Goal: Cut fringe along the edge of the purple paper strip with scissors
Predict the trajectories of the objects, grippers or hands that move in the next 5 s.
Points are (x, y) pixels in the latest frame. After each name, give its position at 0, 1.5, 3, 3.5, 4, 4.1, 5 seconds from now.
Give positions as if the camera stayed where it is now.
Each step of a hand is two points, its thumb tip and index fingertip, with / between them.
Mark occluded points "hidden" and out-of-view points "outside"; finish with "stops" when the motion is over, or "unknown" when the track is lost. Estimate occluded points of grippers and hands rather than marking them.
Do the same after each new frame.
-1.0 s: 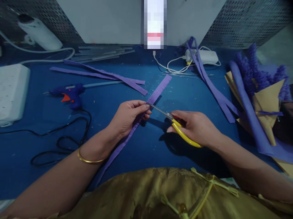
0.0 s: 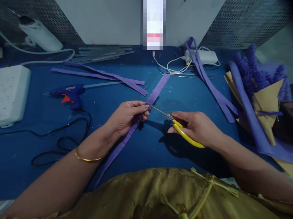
right hand: (166, 129)/(177, 128) (167, 127)/(174, 123) (167, 127)/(177, 126) (166, 129)/(173, 122) (167, 128)/(176, 125) stops

